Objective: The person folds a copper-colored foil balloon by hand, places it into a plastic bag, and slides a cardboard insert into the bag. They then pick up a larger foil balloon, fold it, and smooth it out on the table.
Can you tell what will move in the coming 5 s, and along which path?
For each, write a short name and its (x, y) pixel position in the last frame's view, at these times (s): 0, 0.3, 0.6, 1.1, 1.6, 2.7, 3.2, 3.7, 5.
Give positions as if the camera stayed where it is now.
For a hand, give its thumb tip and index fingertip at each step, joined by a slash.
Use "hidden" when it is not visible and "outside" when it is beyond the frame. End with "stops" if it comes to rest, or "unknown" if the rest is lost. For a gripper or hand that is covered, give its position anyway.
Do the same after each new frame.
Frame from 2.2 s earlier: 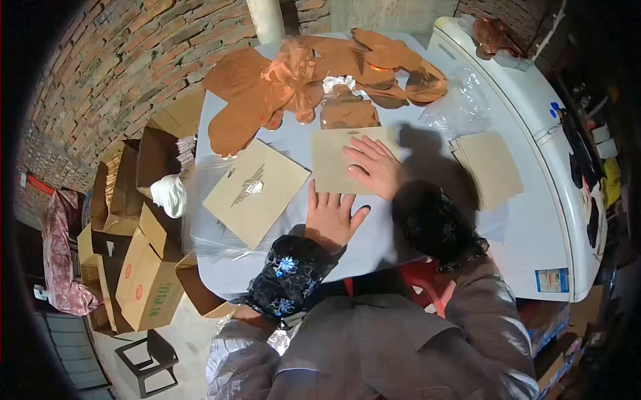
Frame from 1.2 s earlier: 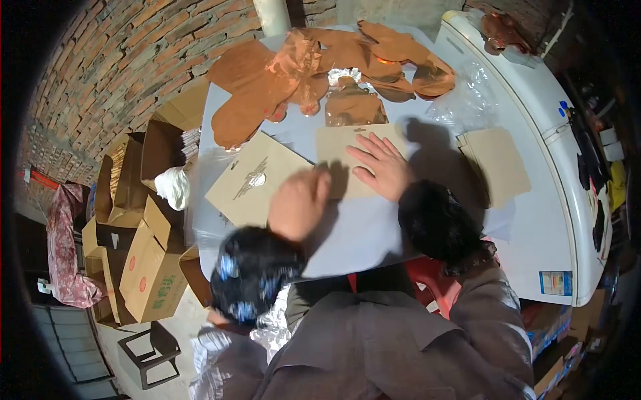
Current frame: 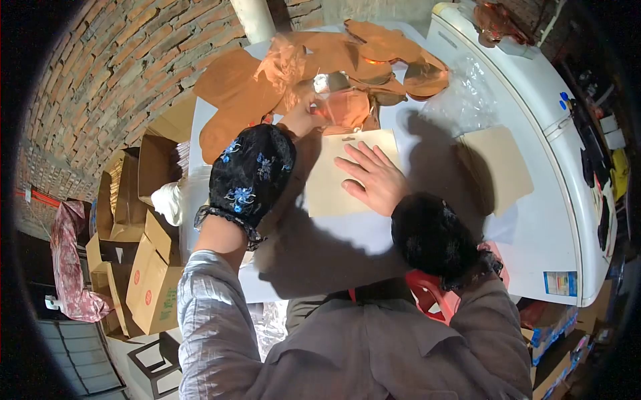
folded copper foil balloon: (344, 109) (355, 138) (352, 152) (357, 156) (364, 158) (352, 168) (359, 163) (363, 164) (355, 168)
plain cardboard insert: (342, 180) (342, 183) (336, 200) (336, 200) (336, 200) (336, 200) (359, 211) (380, 241) (436, 145)
left hand: (328, 122)/(328, 109) (327, 149)/(338, 141) (328, 177)/(342, 164) (342, 148)/(349, 141) (353, 162)/(360, 141) (347, 170)/(354, 146) (351, 173)/(359, 151) (353, 176)/(360, 151) (348, 200)/(353, 152)

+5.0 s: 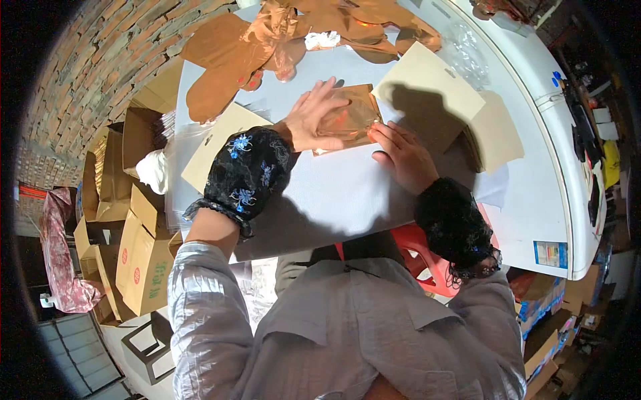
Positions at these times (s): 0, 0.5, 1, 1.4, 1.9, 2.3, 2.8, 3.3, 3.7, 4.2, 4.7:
folded copper foil balloon: (348, 116) (349, 115) (346, 111) (347, 112) (350, 117) (350, 117) (350, 118) (345, 105) (340, 90) (349, 81) (354, 92)
plain cardboard insert: (428, 97) (428, 97) (428, 97) (428, 97) (428, 94) (430, 99) (423, 71) (357, 158) (355, 152) (350, 141) (346, 138)
left hand: (340, 148)/(345, 102) (334, 134)/(336, 119) (340, 136)/(344, 122) (344, 134)/(343, 114) (342, 120)/(336, 115) (336, 100)/(330, 99) (331, 96)/(329, 97) (331, 95)/(328, 98) (334, 67)/(331, 73) (334, 72)/(332, 72) (336, 95)/(333, 96)
right hand: (378, 156)/(373, 133) (374, 157)/(365, 135) (372, 157)/(364, 136) (372, 157)/(365, 136) (407, 127)/(410, 96) (413, 122)/(416, 100) (412, 106)/(413, 84) (370, 170)/(362, 148) (349, 159)/(340, 137) (338, 141)/(333, 119) (335, 136)/(338, 122)

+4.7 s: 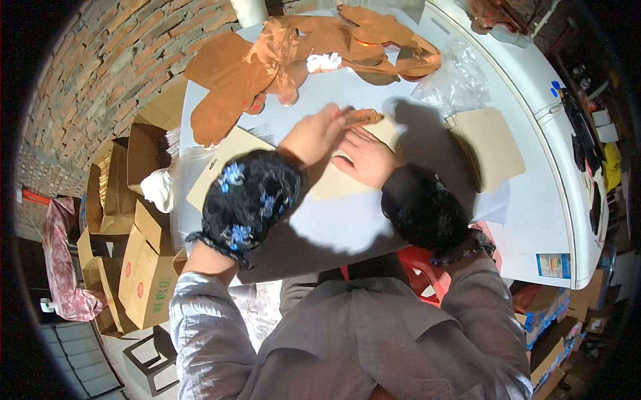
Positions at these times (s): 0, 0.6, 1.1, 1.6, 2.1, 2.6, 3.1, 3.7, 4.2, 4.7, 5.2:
folded copper foil balloon: (356, 118) (349, 135) (349, 137) (351, 137) (340, 135) (347, 141) (351, 136) (346, 137) (344, 137) (341, 141) (350, 141)
plain cardboard insert: (349, 165) (360, 175) (360, 175) (360, 175) (360, 175) (360, 175) (360, 175) (360, 175) (360, 175) (360, 175) (368, 178)
left hand: (339, 122)/(335, 122) (352, 145)/(351, 137) (329, 135)/(336, 121) (361, 144)/(350, 124) (359, 150)/(352, 129) (337, 142)/(330, 118) (347, 145)/(338, 119) (353, 149)/(338, 120) (344, 147)/(334, 121) (342, 164)/(348, 139) (341, 163)/(349, 140)
right hand: (338, 161)/(341, 147) (339, 164)/(334, 146) (341, 171)/(355, 163) (370, 172)/(371, 165) (363, 144)/(360, 132) (365, 146)/(363, 128) (364, 165)/(382, 128) (360, 140)/(366, 112) (359, 137)/(356, 114) (359, 136)/(353, 110) (383, 220)/(385, 183)

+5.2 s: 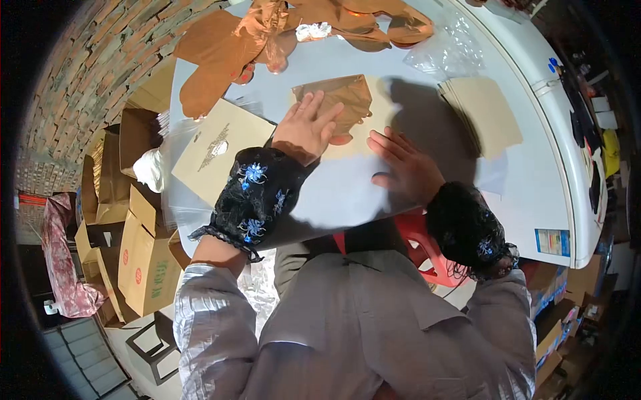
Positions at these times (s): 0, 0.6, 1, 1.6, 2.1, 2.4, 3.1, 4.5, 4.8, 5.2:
folded copper foil balloon: (340, 103) (344, 108) (342, 107) (333, 105) (330, 104) (329, 105) (331, 103) (361, 92) (383, 137) (381, 143)
plain cardboard insert: (359, 137) (413, 177) (447, 99) (449, 105) stops
left hand: (331, 125)/(339, 103) (331, 127)/(331, 105) (345, 157)/(323, 114) (341, 161)/(326, 113) (325, 120)/(324, 106) (325, 123)/(327, 113) (326, 133)/(323, 117) (295, 79)/(297, 73) (354, 122)/(358, 117) (365, 113)/(361, 93)
right hand: (376, 183)/(377, 145) (472, 198)/(468, 187) (462, 143)/(461, 131) (351, 136)/(349, 122) (339, 125)/(349, 119) (340, 121)/(344, 117) (342, 127)/(340, 123) (396, 85)/(386, 94) (412, 134)/(406, 141) (409, 145)/(398, 144)

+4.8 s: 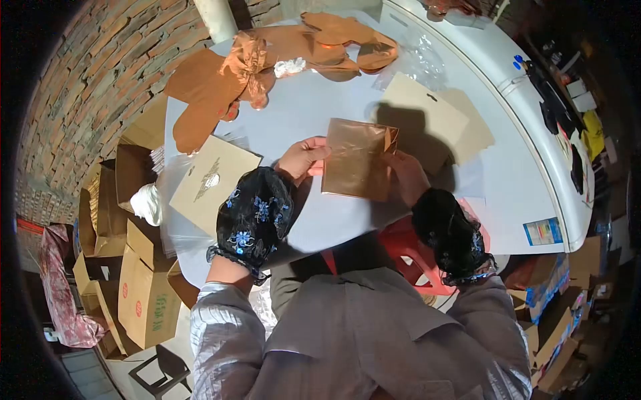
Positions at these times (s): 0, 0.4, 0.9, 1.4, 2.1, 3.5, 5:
folded copper foil balloon: (358, 159) (356, 164) (355, 165) (353, 169) (358, 173) (416, 181) (374, 161)
plain cardboard insert: (423, 118) (423, 118) (423, 118) (423, 118) (423, 118) (423, 118) (290, 173)
left hand: (330, 148)/(333, 144) (337, 139)/(334, 121) (336, 125)/(335, 113) (327, 131)/(325, 129) (334, 135)/(331, 134) (389, 119)/(374, 113) (212, 187)/(205, 178)
right hand: (384, 153)/(379, 160) (381, 162)/(371, 163) (378, 164)/(368, 162) (377, 168)/(369, 168) (383, 165)/(378, 171) (430, 206)/(431, 187) (400, 167)/(399, 163)

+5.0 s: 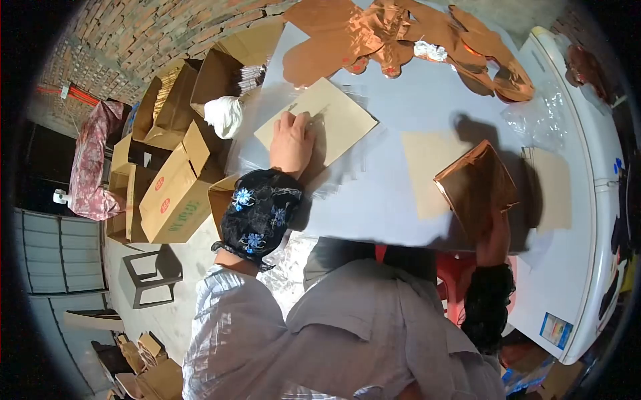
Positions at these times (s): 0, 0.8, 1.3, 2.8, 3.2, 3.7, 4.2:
folded copper foil balloon: (477, 187) (453, 188) (408, 218) (501, 269) (483, 264) (431, 240) (434, 244)
plain cardboard insert: (434, 168) (434, 168) (434, 168) (558, 202) (547, 198) stops
printed cardboard insert: (319, 128) (315, 134) (327, 148) (354, 144) stops
left hand: (311, 131)/(308, 119) (325, 166)/(317, 148) (345, 183)/(334, 172) (531, 214)/(548, 213) (500, 216)/(506, 205) (442, 208)/(454, 200) (449, 212)/(459, 204)
right hand: (496, 206)/(496, 202) (465, 226)/(473, 202) (438, 226)/(430, 218) (516, 283)/(512, 269) (502, 278)/(498, 261) (457, 244)/(448, 240) (458, 243)/(449, 238)

